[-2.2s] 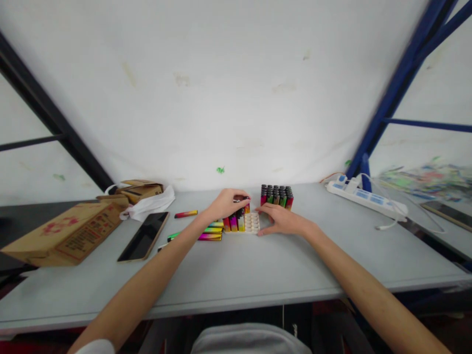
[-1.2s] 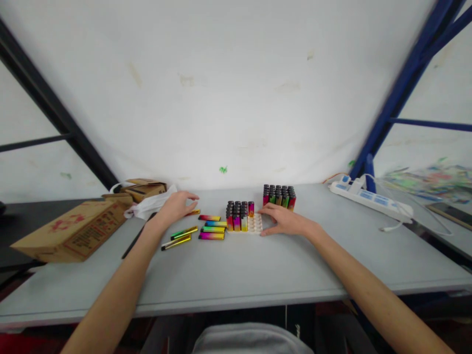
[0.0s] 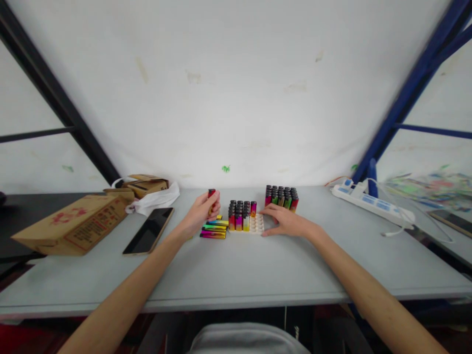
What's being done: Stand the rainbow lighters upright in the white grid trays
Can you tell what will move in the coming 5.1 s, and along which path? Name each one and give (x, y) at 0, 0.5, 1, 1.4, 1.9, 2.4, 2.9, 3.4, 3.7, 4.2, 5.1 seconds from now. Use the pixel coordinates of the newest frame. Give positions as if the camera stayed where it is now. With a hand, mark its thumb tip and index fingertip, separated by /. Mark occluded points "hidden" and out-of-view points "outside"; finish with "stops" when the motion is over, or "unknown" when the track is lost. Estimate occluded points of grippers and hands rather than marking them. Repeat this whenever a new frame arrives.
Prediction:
red and gold lighter: (212, 198) (210, 203) (221, 193) (255, 210) (253, 210) (253, 212) (253, 212) (253, 212) (253, 212) (253, 212) hidden
green and gold lighter: (187, 230) (187, 230) (187, 230) (187, 230) (187, 230) (187, 230) (203, 209) (216, 192) (220, 202) (219, 203) (255, 215)
left hand: (221, 193)/(216, 204) (214, 197)/(211, 210) (223, 179)/(224, 188) (261, 200)/(260, 202) (256, 207)/(256, 209) (200, 219)/(197, 212) unknown

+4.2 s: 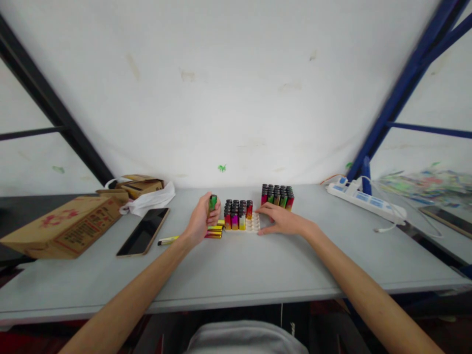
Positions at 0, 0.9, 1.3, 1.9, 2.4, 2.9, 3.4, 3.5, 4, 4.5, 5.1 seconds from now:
green and gold lighter: (213, 203) (250, 214) (249, 213) (249, 212) (249, 214) (249, 214) (249, 214) (249, 214) (249, 214) hidden hidden
red and gold lighter: (208, 216) (208, 216) (208, 216) (208, 216) (208, 216) (193, 199) (216, 203) (213, 204) (213, 202) (252, 208) (251, 217)
left hand: (215, 193)/(216, 207) (253, 213)/(253, 211) (250, 214)/(249, 214) (253, 212)/(259, 206) (201, 216)/(201, 208) (199, 190)/(197, 191) (220, 192)/(218, 209) (217, 196)/(214, 211) (218, 190)/(221, 204) (260, 208)/(260, 209) (257, 220)/(255, 217)

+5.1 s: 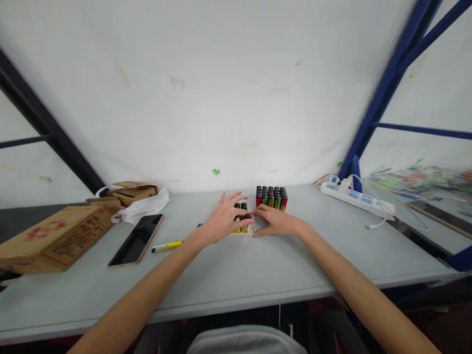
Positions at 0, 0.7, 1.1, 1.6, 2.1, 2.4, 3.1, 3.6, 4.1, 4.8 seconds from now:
silver and gold lighter: (167, 246) (167, 246) (167, 246) (166, 243) (198, 201) (205, 213) (206, 214) (217, 211) (244, 224) (243, 225)
left hand: (252, 223)/(250, 220) (252, 221)/(248, 220) (233, 210)/(236, 203) (170, 245)/(167, 244) (196, 186)/(201, 195) (212, 194)/(215, 205) (212, 205)/(211, 211) (223, 201)/(222, 205) (245, 220)/(246, 219) (220, 209)/(223, 202)

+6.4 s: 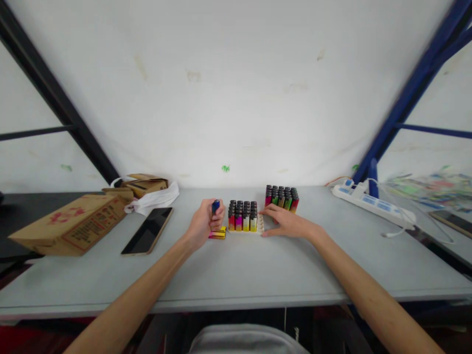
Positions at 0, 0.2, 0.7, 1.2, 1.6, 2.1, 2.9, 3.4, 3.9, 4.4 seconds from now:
blue and gold lighter: (215, 207) (218, 200) (266, 204) (259, 209) (259, 208) (259, 210) (259, 210) (259, 210) (259, 210) hidden
green and gold lighter: (221, 229) (221, 229) (221, 229) (221, 229) (221, 229) (221, 229) (198, 198) (212, 203) (213, 198) (263, 210)
left hand: (220, 200)/(217, 214) (221, 191)/(224, 199) (269, 202)/(269, 202) (261, 207)/(261, 209) (261, 210)/(263, 214) (221, 214)/(221, 208) (203, 182)/(203, 187) (217, 193)/(212, 210) (217, 186)/(220, 195) (267, 205)/(267, 204)

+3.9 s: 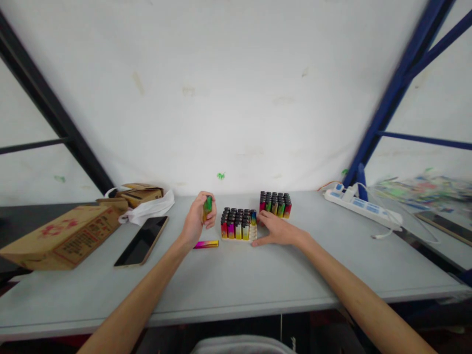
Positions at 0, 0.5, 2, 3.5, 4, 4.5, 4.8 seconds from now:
green and gold lighter: (207, 206) (257, 216) (254, 221) stops
magenta and gold lighter: (206, 244) hidden (205, 242) (195, 203) (199, 210) (202, 211) (202, 206)
left hand: (211, 194)/(214, 203) (261, 211)/(261, 210) (205, 239)/(205, 238) (205, 195)/(205, 199) (207, 200)/(199, 217) (212, 205)/(204, 219) (212, 196)/(207, 206)

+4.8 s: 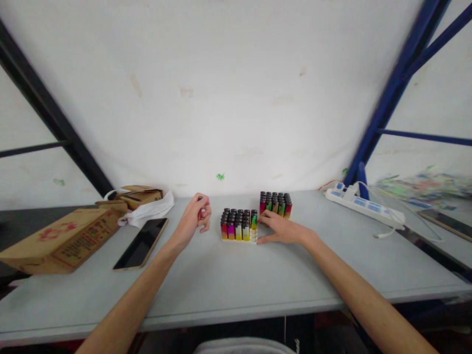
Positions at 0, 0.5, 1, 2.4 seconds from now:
magenta and gold lighter: (201, 207) (253, 219) stops
left hand: (211, 198)/(206, 207) (260, 217)/(261, 217) (258, 224)/(259, 225) (259, 228)/(264, 210)

